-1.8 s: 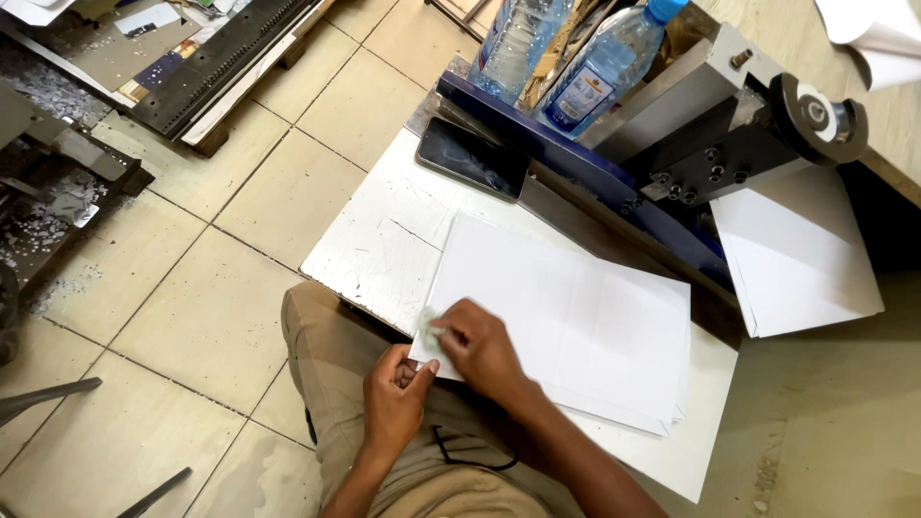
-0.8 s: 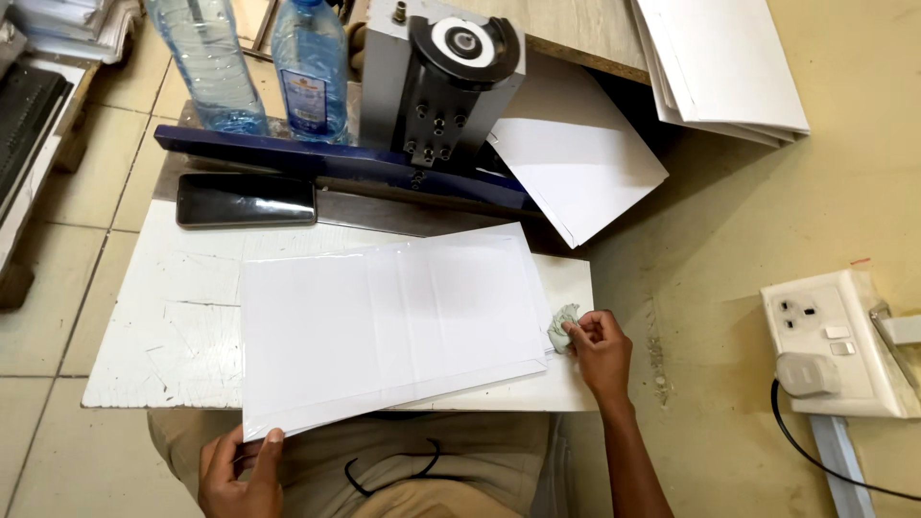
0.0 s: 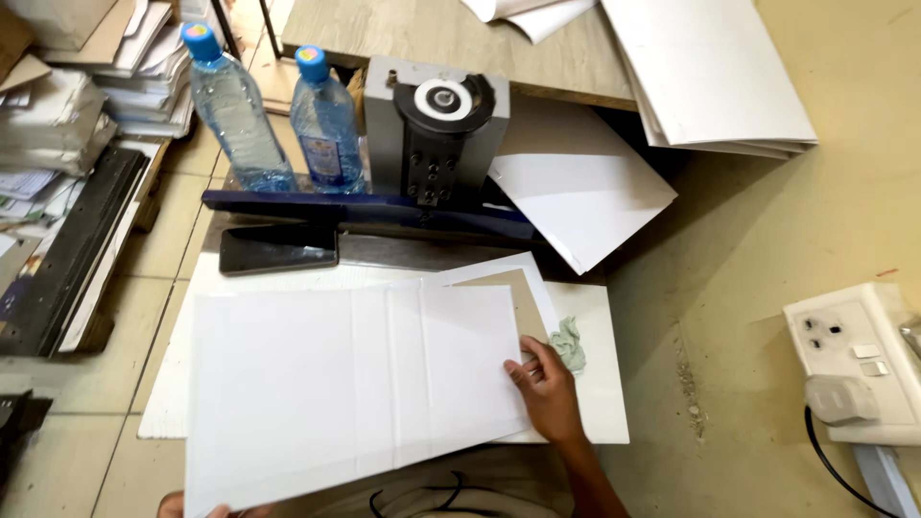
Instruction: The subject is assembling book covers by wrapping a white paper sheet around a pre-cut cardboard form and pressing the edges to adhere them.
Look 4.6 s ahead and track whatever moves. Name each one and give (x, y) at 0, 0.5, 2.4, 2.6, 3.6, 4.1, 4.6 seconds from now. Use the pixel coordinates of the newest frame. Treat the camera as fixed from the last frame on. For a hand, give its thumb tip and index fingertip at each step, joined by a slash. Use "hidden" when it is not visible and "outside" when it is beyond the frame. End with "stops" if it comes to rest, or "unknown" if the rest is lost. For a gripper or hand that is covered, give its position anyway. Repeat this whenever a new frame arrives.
white-wrapped cardboard book cover: (360, 388) (335, 342) (724, 52) stops
white paper lining sheet: (532, 14) (532, 14) outside outside (486, 334) (453, 391) (429, 466)
right hand: (509, 366)/(521, 339) (613, 348)/(580, 328) outside outside (470, 353)/(467, 362) (474, 405)/(452, 377) (467, 466)/(468, 416)

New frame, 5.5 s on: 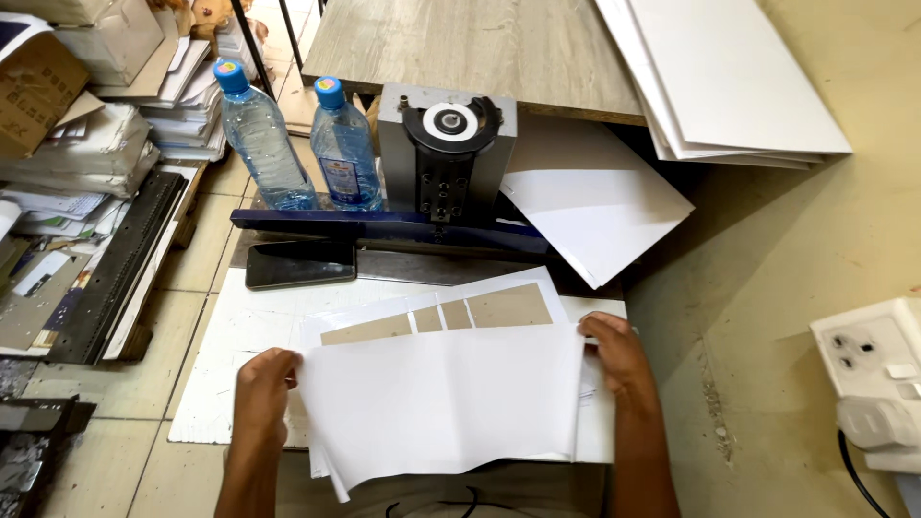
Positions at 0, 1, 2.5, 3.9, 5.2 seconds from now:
white paper lining sheet: (443, 400) (431, 398) (429, 385) (446, 420) (424, 385)
left hand: (295, 359)/(279, 382) (298, 354)/(307, 358) (265, 348)/(268, 343) (274, 387)/(261, 425) (519, 496)/(517, 416)
right hand: (579, 327)/(579, 323) (559, 321)/(554, 321) (571, 323)/(576, 331) (602, 343)/(606, 370) (548, 395)/(603, 363)

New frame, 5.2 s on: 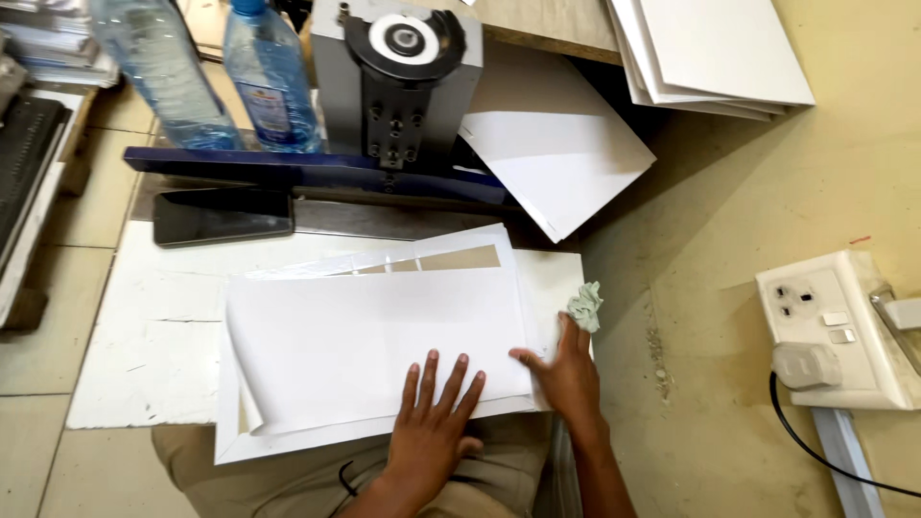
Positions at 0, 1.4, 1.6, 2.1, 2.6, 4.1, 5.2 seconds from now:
crumpled pale green cloth: (586, 307) (493, 240) (510, 332) (456, 329) (376, 338) (170, 317) (257, 340)
white-wrapped cardboard book cover: (410, 262) (359, 331) (353, 336) (361, 337) (368, 322) (351, 331) (364, 339)
white paper lining sheet: (381, 345) (359, 318) (353, 323) (358, 320) (369, 311) (342, 326) (354, 339)
left hand: (481, 447)/(482, 373) (463, 379)/(464, 333) (460, 381)/(459, 335) (457, 382)/(432, 329) (388, 403)/(359, 355) (349, 428)/(275, 397) (240, 442)/(261, 467)
right hand: (510, 349)/(563, 314) (493, 261)/(493, 269) (504, 352)/(499, 352) (454, 358)/(447, 359) (380, 383)/(376, 385) (201, 353)/(198, 360) (282, 356)/(276, 345)

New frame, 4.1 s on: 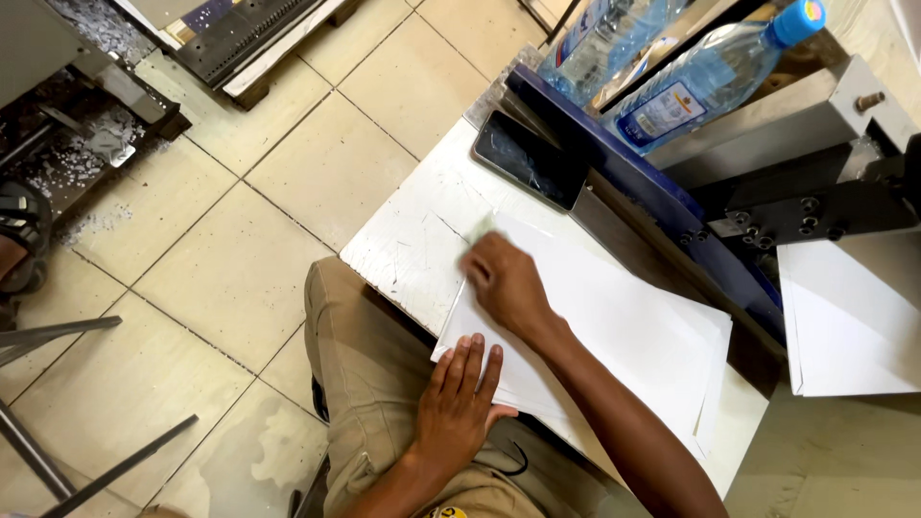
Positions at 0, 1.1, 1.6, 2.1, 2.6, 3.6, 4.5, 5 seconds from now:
crumpled pale green cloth: (479, 233) (531, 300) (506, 321) (510, 240) (645, 309) (688, 297) (713, 429) (722, 459)
white-wrapped cardboard book cover: (583, 338) (594, 357) (597, 355) (590, 358) (583, 394) (560, 383) (581, 381) (588, 388)
white paper lining sheet: (583, 331) (594, 354) (597, 352) (590, 355) hidden hidden hidden hidden
left hand: (521, 411)/(497, 349) (448, 363)/(445, 392) (451, 365)/(434, 400) (447, 375)/(433, 408) (547, 427)/(531, 367) (590, 440)/(597, 353) (571, 428)/(619, 345) (603, 433)/(616, 346)
right hand: (463, 270)/(462, 276) (526, 322)/(528, 309) (496, 350)/(499, 328) (507, 258)/(510, 260) (623, 327)/(623, 318) (670, 314)/(662, 317) (693, 443)/(683, 445) (708, 461)/(706, 459)

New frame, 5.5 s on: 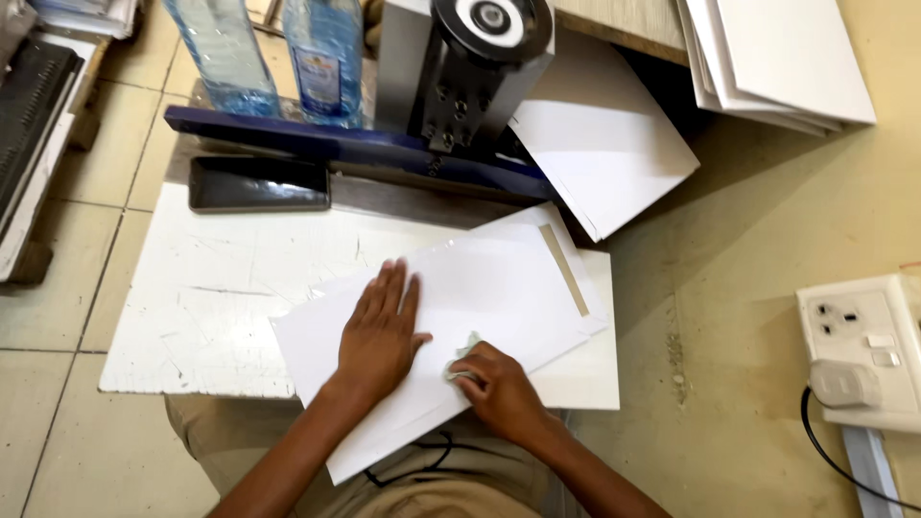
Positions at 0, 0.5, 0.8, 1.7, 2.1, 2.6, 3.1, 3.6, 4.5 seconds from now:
crumpled pale green cloth: (465, 355) (427, 263) (434, 262) (457, 259) (497, 349) (418, 317) (396, 278) (400, 283) (362, 323)
white-wrapped cardboard book cover: (432, 345) (419, 344) (418, 344) (421, 348) (416, 347) (405, 353) (407, 353) (404, 354) (411, 346)
left hand: (429, 335)/(420, 280) (422, 342)/(400, 282) (418, 345)/(398, 285) (419, 349)/(399, 290) (416, 353)/(397, 291) (414, 381)/(365, 293) (408, 384)/(366, 302) (408, 383)/(364, 298) (424, 421)/(428, 379)
right hand: (456, 378)/(452, 368) (425, 269)/(431, 273) (446, 321)/(457, 326) (456, 267)/(463, 274) (490, 354)/(496, 357) (411, 322)/(422, 323) (391, 283)/(396, 287) (396, 294)/(403, 299) (361, 331)/(348, 333)

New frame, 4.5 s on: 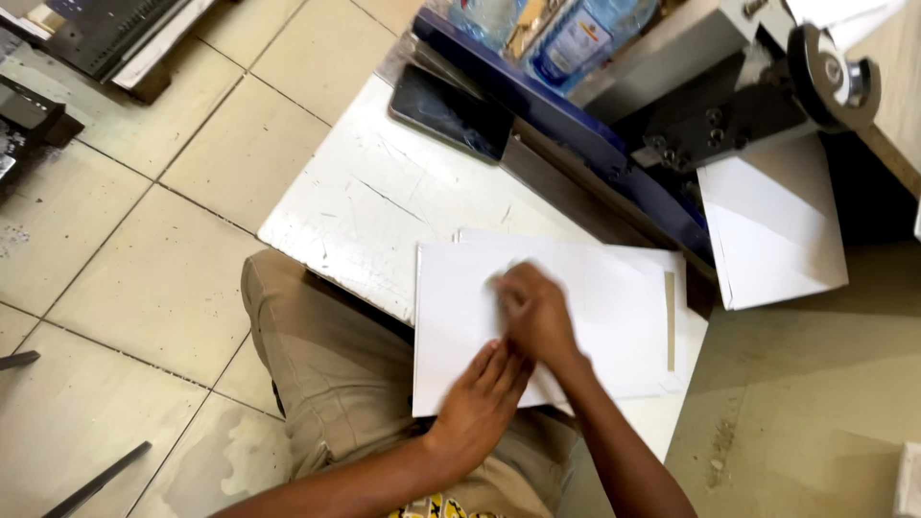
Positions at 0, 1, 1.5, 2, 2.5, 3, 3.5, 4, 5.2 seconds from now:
crumpled pale green cloth: (498, 283) (391, 314) (368, 315) hidden hidden hidden hidden hidden hidden
white-wrapped cardboard book cover: (525, 324) (560, 332) (549, 341) (564, 339) (553, 343) (563, 341) (805, 276) outside outside
left hand: (511, 397)/(529, 361) (508, 395)/(530, 358) (402, 320)/(388, 306) (433, 322)/(397, 351) (425, 375)/(426, 322) (425, 366)/(419, 315) (489, 345)/(504, 246) (540, 248)/(548, 227) outside
right hand: (500, 291)/(490, 288) (423, 264)/(404, 258) (667, 323)/(676, 326) (695, 330)/(678, 336) (687, 360)/(658, 339) (697, 401)/(673, 370) outside outside unknown

